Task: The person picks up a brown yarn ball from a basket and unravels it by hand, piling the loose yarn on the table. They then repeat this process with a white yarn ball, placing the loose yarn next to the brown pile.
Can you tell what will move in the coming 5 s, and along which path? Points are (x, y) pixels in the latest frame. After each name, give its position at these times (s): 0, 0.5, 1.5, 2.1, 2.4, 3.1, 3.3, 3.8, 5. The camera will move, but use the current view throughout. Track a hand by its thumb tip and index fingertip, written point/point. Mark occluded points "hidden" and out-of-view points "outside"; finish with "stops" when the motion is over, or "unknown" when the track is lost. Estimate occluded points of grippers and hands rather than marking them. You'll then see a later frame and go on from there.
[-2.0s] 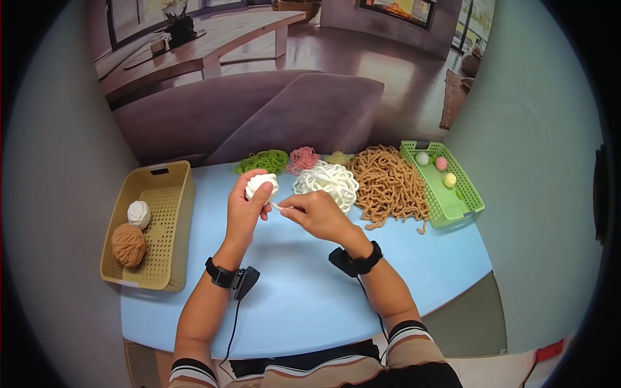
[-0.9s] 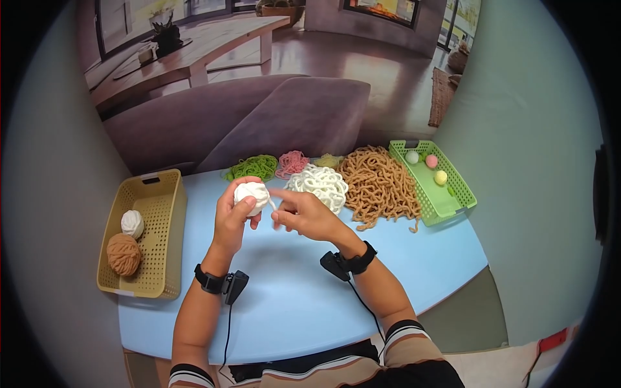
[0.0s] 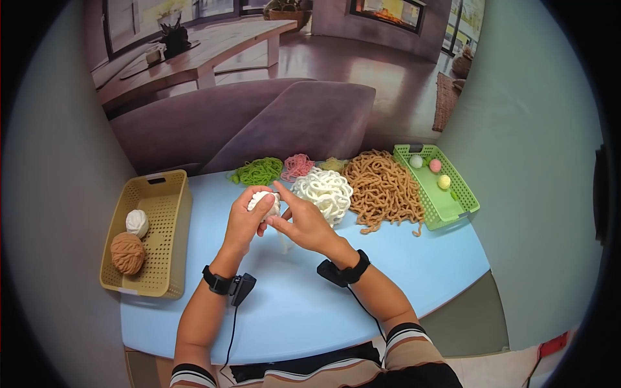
white yarn ball: (264, 204) (265, 204) (268, 201) (273, 207) (273, 205) (278, 213) (293, 232) (273, 204) (267, 205)
left hand: (271, 195)/(272, 194) (274, 196)/(271, 194) (278, 204)/(276, 186) (286, 212)/(281, 198) (275, 205)/(274, 184) (285, 218)/(285, 202) (301, 241)/(304, 219) (281, 202)/(278, 191) (278, 203)/(275, 192)
right hand: (271, 222)/(278, 184) (271, 216)/(279, 187) (333, 182)/(336, 172) (295, 193)/(293, 192) (332, 174)/(331, 174) (291, 199)/(290, 202) (317, 174)/(312, 177) (303, 191)/(302, 172) (279, 214)/(276, 191)

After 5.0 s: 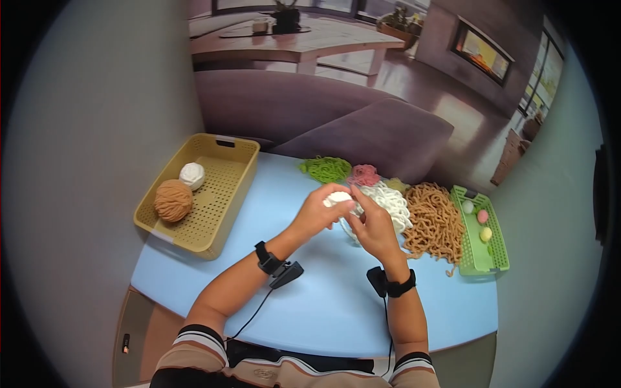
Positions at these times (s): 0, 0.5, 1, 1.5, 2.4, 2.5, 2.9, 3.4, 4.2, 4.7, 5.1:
white yarn ball: (339, 202) (351, 224) (345, 195) (340, 204) (334, 206) (335, 207) (324, 190) (328, 205) (321, 190) (319, 194) (329, 199)
left hand: (351, 203)/(349, 192) (354, 235)/(364, 204) (341, 200)/(351, 179) (350, 207)/(350, 199) (347, 210)/(350, 198) (346, 213)/(349, 202) (331, 183)/(327, 177) (340, 211)/(338, 205) (329, 187)/(329, 180) (333, 194)/(329, 185) (340, 196)/(342, 187)
right hand: (348, 213)/(351, 192) (393, 187)/(386, 192) (369, 201)/(375, 178) (377, 197)/(374, 197) (366, 209)/(364, 209) (377, 201)/(375, 200) (398, 189)/(394, 188) (413, 190)/(421, 178) (391, 188)/(386, 192) (422, 182)/(416, 182) (344, 219)/(340, 208)

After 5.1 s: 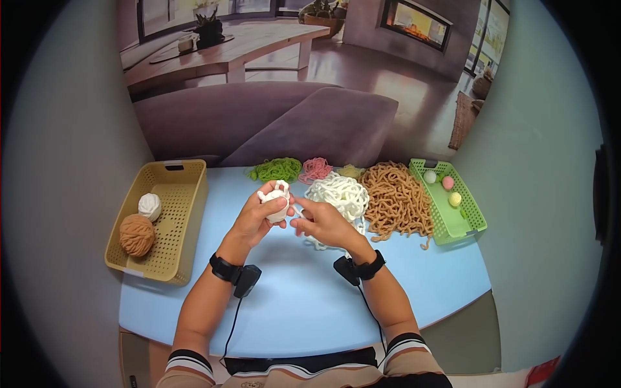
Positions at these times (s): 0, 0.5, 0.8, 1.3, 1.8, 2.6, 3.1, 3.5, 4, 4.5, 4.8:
white yarn ball: (275, 203) (259, 191) (277, 209) (284, 210) (281, 198) (258, 184) (282, 198) (291, 207) (287, 210) (282, 211) (277, 208)
left hand: (283, 197)/(286, 187) (252, 181)/(264, 176) (278, 208)/(288, 191) (296, 213)/(298, 199) (292, 201)/(292, 187) (266, 182)/(261, 165) (297, 200)/(292, 188) (300, 209)/(299, 182) (299, 216)/(292, 205) (296, 212)/(295, 203) (288, 200)/(291, 205)
right hand: (295, 218)/(291, 209) (344, 176)/(338, 181) (330, 185)/(333, 165) (328, 183)/(321, 188) (320, 191)/(320, 170) (354, 173)/(349, 178) (296, 212)/(294, 202) (342, 177)/(335, 181) (349, 173)/(356, 154) (323, 192)/(321, 190) (377, 167)/(375, 166)

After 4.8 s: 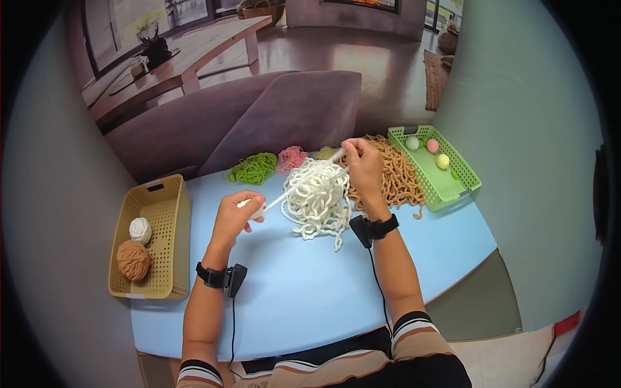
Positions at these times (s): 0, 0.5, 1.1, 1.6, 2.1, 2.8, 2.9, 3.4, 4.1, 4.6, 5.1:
white yarn ball: (251, 207) (243, 193) (247, 206) (224, 191) (254, 197) (238, 192) (248, 199) (245, 190) (255, 200) (244, 191) (268, 206)
left hand: (260, 196)/(265, 201) (255, 189)/(254, 180) (248, 197)/(250, 191) (214, 180)/(221, 179) (249, 193)/(259, 179) (236, 189)/(240, 180) (246, 195)/(252, 186) (248, 194)/(248, 174) (267, 199)/(265, 191) (252, 189)/(253, 181) (276, 209)/(276, 190)
right hand: (346, 144)/(345, 144) (260, 217)/(259, 204) (326, 151)/(325, 154) (354, 143)/(352, 146) (267, 213)/(259, 203) (332, 146)/(324, 152) (344, 143)/(335, 148) (332, 154)/(333, 138) (315, 155)/(311, 156) (309, 166)/(309, 145) (295, 172)/(292, 183)

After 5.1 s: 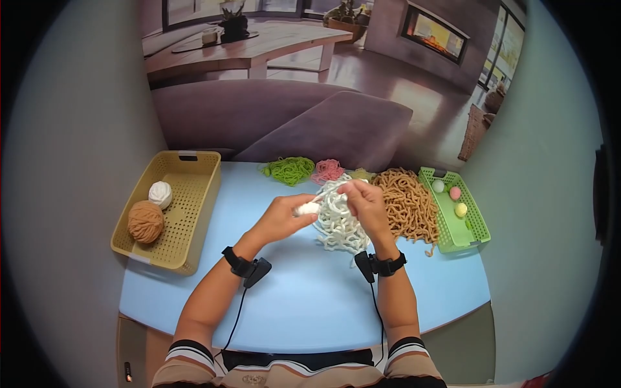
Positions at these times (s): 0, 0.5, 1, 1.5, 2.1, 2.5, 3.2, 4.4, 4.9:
white yarn ball: (308, 209) (298, 200) (302, 203) (304, 202) (286, 184) (292, 190) (297, 197) (265, 185) (290, 195)
left hand: (316, 213)/(319, 196) (310, 201)/(308, 193) (313, 208)/(307, 195) (308, 208)/(312, 193) (291, 183)/(287, 175) (303, 189)/(304, 178) (310, 191)/(310, 189) (273, 170)/(275, 171) (292, 188)/(296, 183)
right hand: (346, 185)/(338, 194) (372, 175)/(368, 173) (351, 206)/(353, 200) (320, 210)/(319, 204) (352, 185)/(347, 187) (358, 188)/(359, 175) (311, 212)/(317, 187) (377, 170)/(368, 171) (356, 188)/(361, 174)

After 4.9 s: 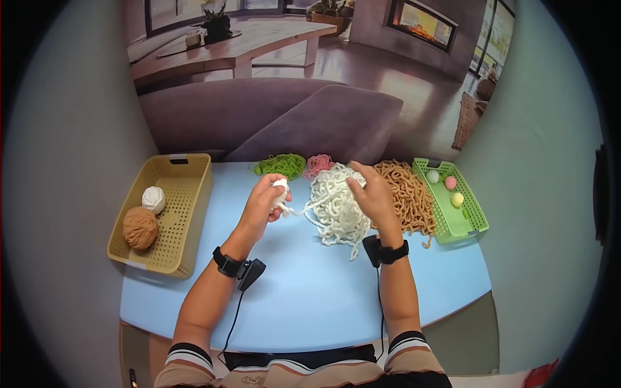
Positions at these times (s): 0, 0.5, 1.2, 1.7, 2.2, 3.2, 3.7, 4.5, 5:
white yarn ball: (279, 193) (280, 188) (266, 181) (282, 191) (270, 200) (278, 204) (281, 198) (254, 180) (274, 192)
left hand: (281, 186)/(285, 181) (295, 191)/(292, 181) (277, 181)/(269, 170) (299, 195)/(293, 188) (276, 193)/(277, 183) (295, 202)/(297, 195) (298, 201)/(295, 202) (265, 173)/(263, 178) (288, 189)/(284, 191)
right hand: (346, 183)/(351, 168) (324, 188)/(322, 191) (363, 168)/(361, 172) (293, 220)/(290, 193) (358, 170)/(352, 172) (368, 164)/(360, 168) (305, 209)/(306, 176) (363, 181)/(360, 168) (308, 207)/(300, 201)

